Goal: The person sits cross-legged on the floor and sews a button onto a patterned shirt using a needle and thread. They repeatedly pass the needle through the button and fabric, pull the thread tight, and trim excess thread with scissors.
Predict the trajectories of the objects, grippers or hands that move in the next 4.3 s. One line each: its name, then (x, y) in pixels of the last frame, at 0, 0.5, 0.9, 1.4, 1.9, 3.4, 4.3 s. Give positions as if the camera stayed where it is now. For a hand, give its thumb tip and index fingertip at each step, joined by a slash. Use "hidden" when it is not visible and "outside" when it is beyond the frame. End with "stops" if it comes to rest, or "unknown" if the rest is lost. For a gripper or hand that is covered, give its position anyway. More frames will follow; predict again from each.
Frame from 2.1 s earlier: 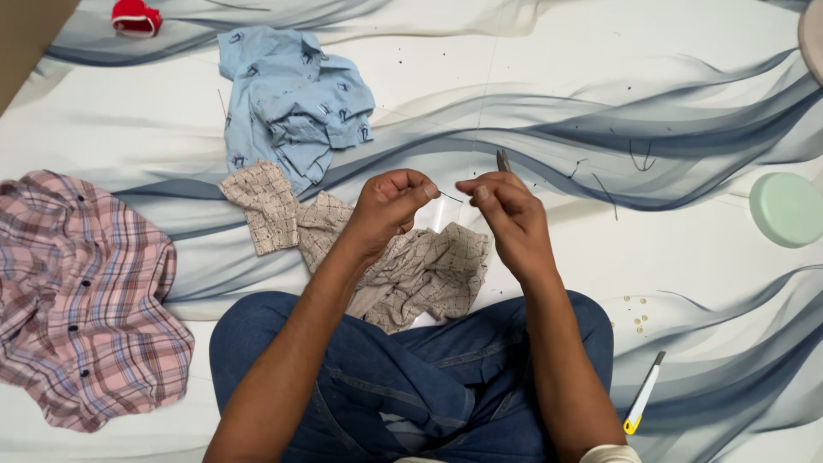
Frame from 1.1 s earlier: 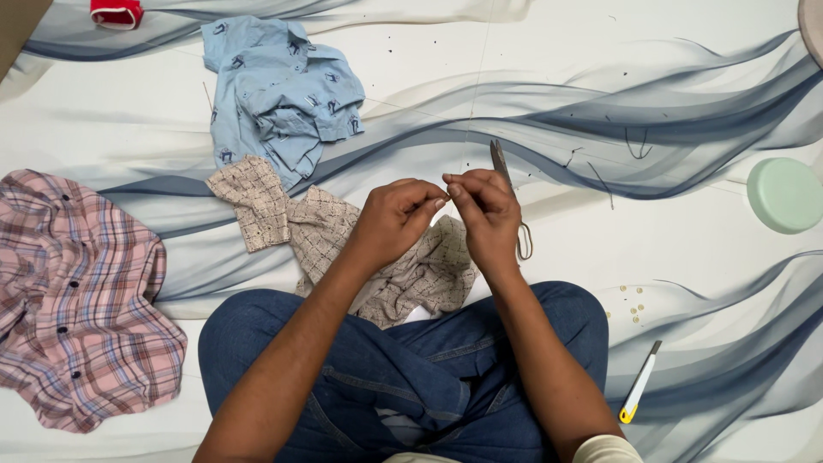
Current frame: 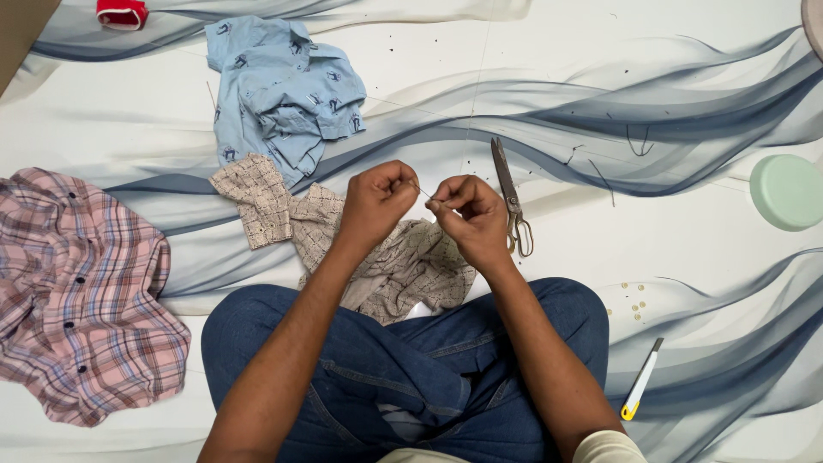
sewing needle with black thread: (426, 195) (441, 195) (450, 177) (436, 195) (446, 186) (448, 184) (420, 199)
left hand: (407, 186)/(412, 190) (428, 194)/(435, 170) (431, 192)/(430, 195) (436, 202)/(432, 207) (439, 200)/(437, 201) (421, 187)/(419, 190) (366, 152)/(367, 156)
right hand: (439, 204)/(455, 207) (449, 197)/(467, 191) (468, 179)/(467, 170) (446, 200)/(445, 193) (455, 182)/(450, 175) (482, 184)/(483, 177) (474, 226)/(474, 226)

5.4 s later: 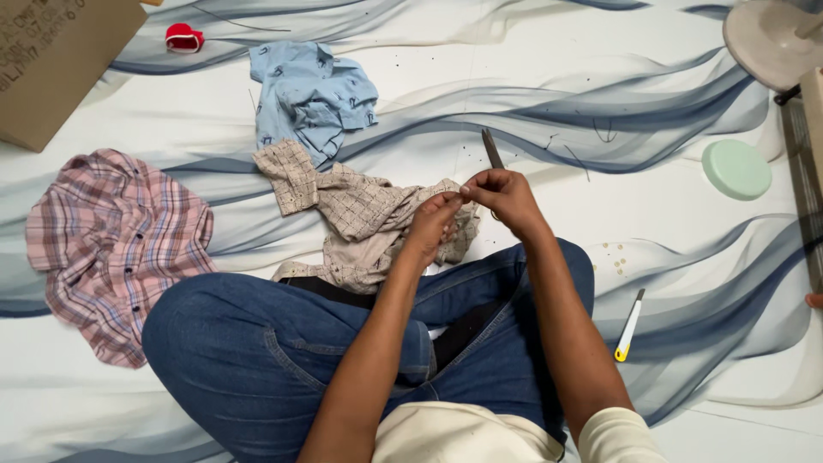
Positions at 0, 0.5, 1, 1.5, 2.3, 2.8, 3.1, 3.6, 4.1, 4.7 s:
beige checked shirt: (366, 219) (363, 221) (368, 225) (365, 219) (363, 220) (372, 223) (371, 224) (362, 202) (345, 231) (347, 221)
sewing needle with black thread: (462, 194) (488, 214) (564, 303) (556, 304) (555, 309) (565, 315) stops
left hand: (458, 201)/(463, 201) (434, 221)/(428, 204) (440, 222)/(436, 208) (434, 222)/(429, 210) (434, 222)/(428, 210) (435, 221)/(430, 215) (428, 206)/(424, 204) (309, 145)/(315, 153) (367, 216)/(361, 198) (374, 235)/(375, 220)
right hand: (465, 191)/(468, 190) (498, 202)/(494, 195) (566, 305)/(566, 303) (559, 314)/(559, 313) (557, 311)/(557, 312) (582, 295)/(591, 283) (460, 250)/(499, 213) (438, 216)/(437, 199) (433, 219)/(447, 205) (500, 165)/(494, 166)

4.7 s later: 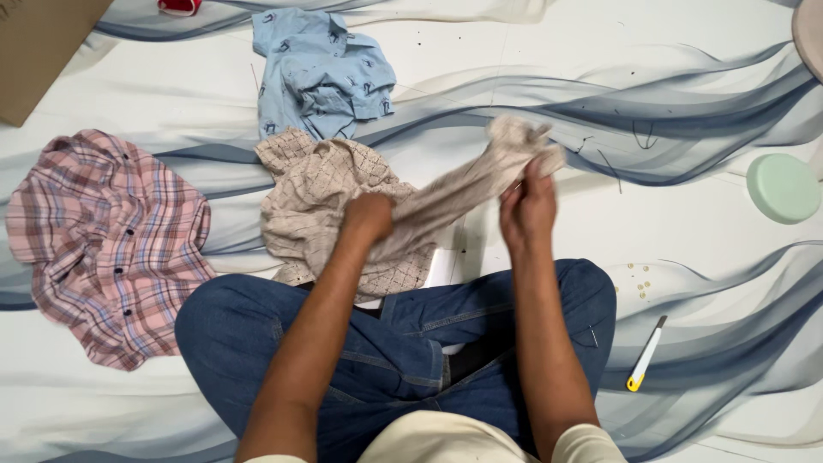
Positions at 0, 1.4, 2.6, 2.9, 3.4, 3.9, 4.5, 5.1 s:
beige checked shirt: (366, 212) (381, 191) (376, 172) (373, 173) (364, 160) (365, 164) (365, 156) (362, 153)
left hand: (393, 225)/(394, 209) (402, 183)/(398, 185) (444, 201)/(445, 190) (445, 187)/(451, 184) (433, 181)/(439, 185) (404, 171)/(408, 181) (428, 185)/(432, 186) (440, 195)/(446, 191)
right hand: (537, 162)/(530, 164) (472, 208)/(481, 200) (465, 201)/(463, 193) (464, 192)/(476, 180) (448, 183)/(453, 177) (492, 177)/(496, 177) (449, 186)/(454, 180) (454, 190)/(459, 188)

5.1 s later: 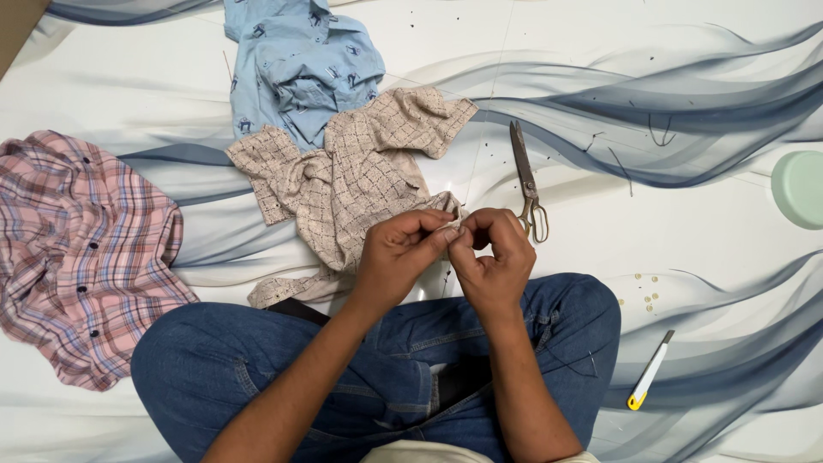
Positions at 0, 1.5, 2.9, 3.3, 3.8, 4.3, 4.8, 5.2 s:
left hand: (445, 234)/(453, 227) (438, 226)/(446, 230) (439, 232)/(435, 234) (441, 231)/(438, 229) (445, 243)/(438, 245) (438, 234)/(429, 232) (445, 243)/(439, 238) (446, 243)/(440, 240)
right hand: (462, 228)/(468, 226) (470, 234)/(480, 245) (505, 217)/(511, 214) (486, 230)/(491, 221) (461, 239)/(469, 236) (507, 227)/(521, 212) (468, 239)/(475, 231) (474, 242)/(478, 237)

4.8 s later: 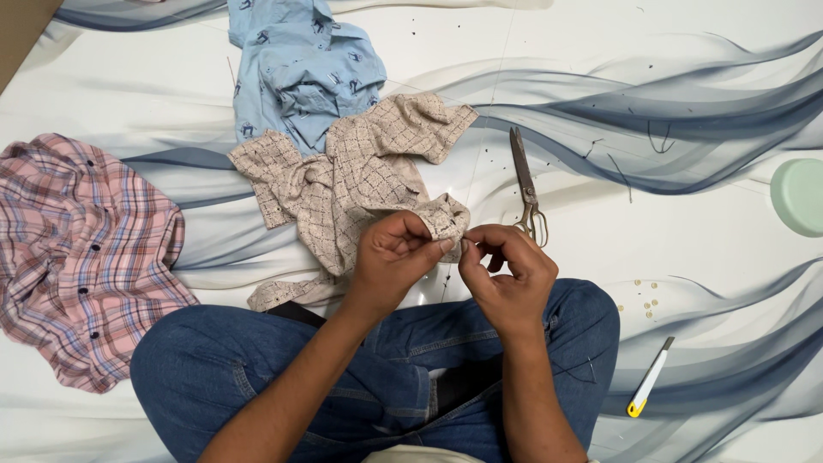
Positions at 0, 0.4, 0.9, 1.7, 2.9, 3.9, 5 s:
left hand: (444, 246)/(438, 241) (445, 246)/(439, 243) (440, 240)/(434, 238) (445, 249)/(443, 232) (443, 244)/(440, 230) (432, 227)/(436, 199) (437, 234)/(446, 232)
right hand: (467, 242)/(473, 234) (472, 246)/(477, 240) (473, 245)/(478, 231) (474, 240)/(480, 238) (467, 242)/(472, 234) (450, 245)/(461, 216) (457, 235)/(462, 227)

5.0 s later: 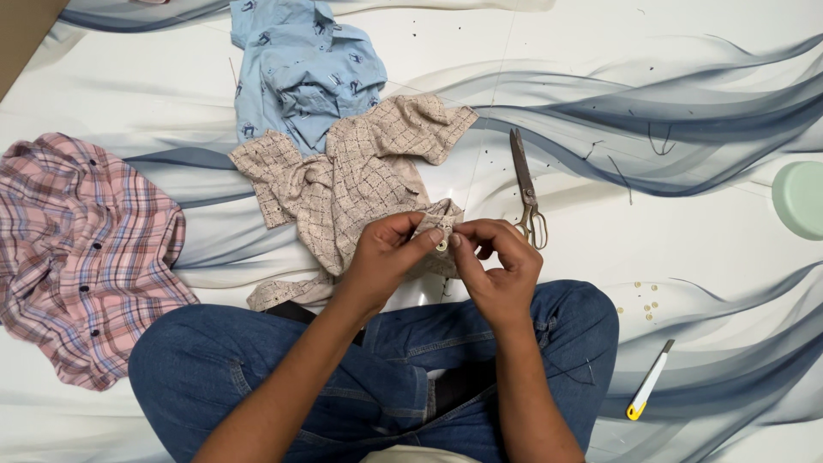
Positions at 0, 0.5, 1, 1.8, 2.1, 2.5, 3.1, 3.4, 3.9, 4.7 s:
beige checked shirt: (355, 188) (357, 191) (357, 195) (357, 197) (358, 194) (360, 197) (356, 203) (381, 196) (395, 203) (355, 208)
sewing needle with black thread: (590, 372) (590, 372) (590, 372) (590, 372) (590, 372) (590, 372) (605, 357) (611, 351) (610, 365) (436, 231)
left hand: (436, 234)/(445, 232) (435, 227)/(449, 231) (441, 251)/(451, 234) (437, 247)/(446, 247) (448, 253)/(454, 248) (448, 243)/(460, 234) (453, 240)/(449, 247) (475, 236)/(473, 246) (554, 248)/(545, 260) (427, 236)/(428, 229)
right hand: (455, 235)/(461, 227) (486, 218)/(494, 208) (478, 246)/(493, 247) (476, 257)/(482, 247) (473, 255)/(480, 249) (554, 227)/(559, 228) (621, 336)/(625, 323) (605, 351)/(617, 341) (605, 365)/(613, 367) (441, 236)/(430, 232)

